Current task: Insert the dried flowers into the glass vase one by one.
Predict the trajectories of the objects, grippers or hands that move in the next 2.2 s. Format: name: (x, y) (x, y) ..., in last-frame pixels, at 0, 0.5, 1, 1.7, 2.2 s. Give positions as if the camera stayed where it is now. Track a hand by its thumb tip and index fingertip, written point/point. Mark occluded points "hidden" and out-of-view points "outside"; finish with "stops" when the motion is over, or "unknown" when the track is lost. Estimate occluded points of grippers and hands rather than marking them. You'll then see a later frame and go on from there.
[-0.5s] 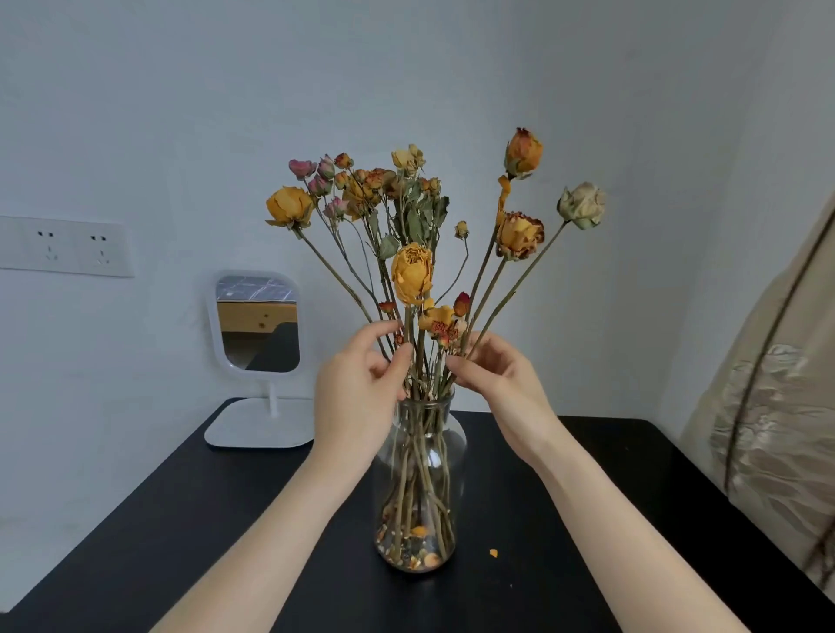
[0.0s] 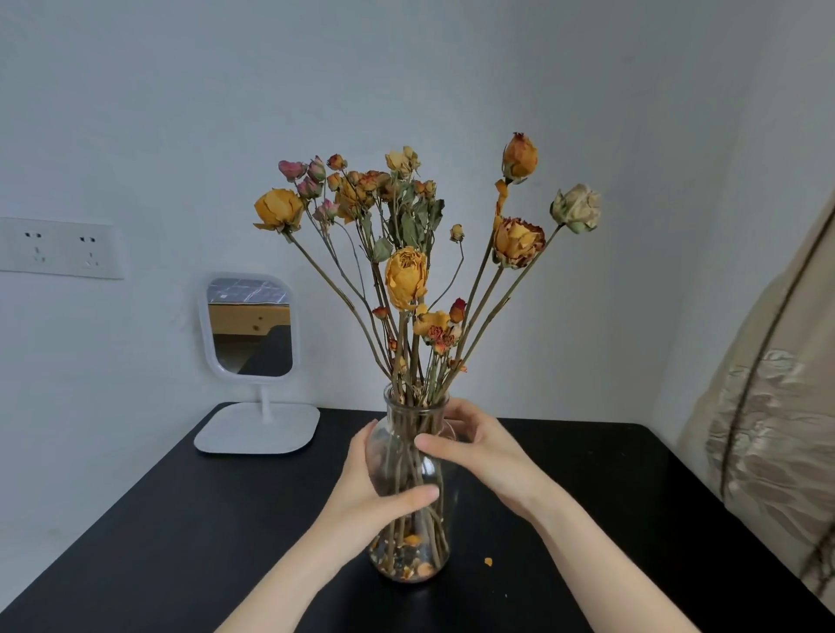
glass vase with dried flowers: (411, 486) (414, 464) (421, 385) (421, 392) (420, 392)
left hand: (446, 500)/(393, 418) (436, 498)/(396, 415) (433, 403)/(403, 346) (428, 408)/(405, 359) (428, 405)/(404, 362)
right hand: (412, 440)/(417, 410) (399, 417)/(405, 391) (405, 340)/(421, 326) (409, 354)/(421, 336) (409, 353)/(421, 342)

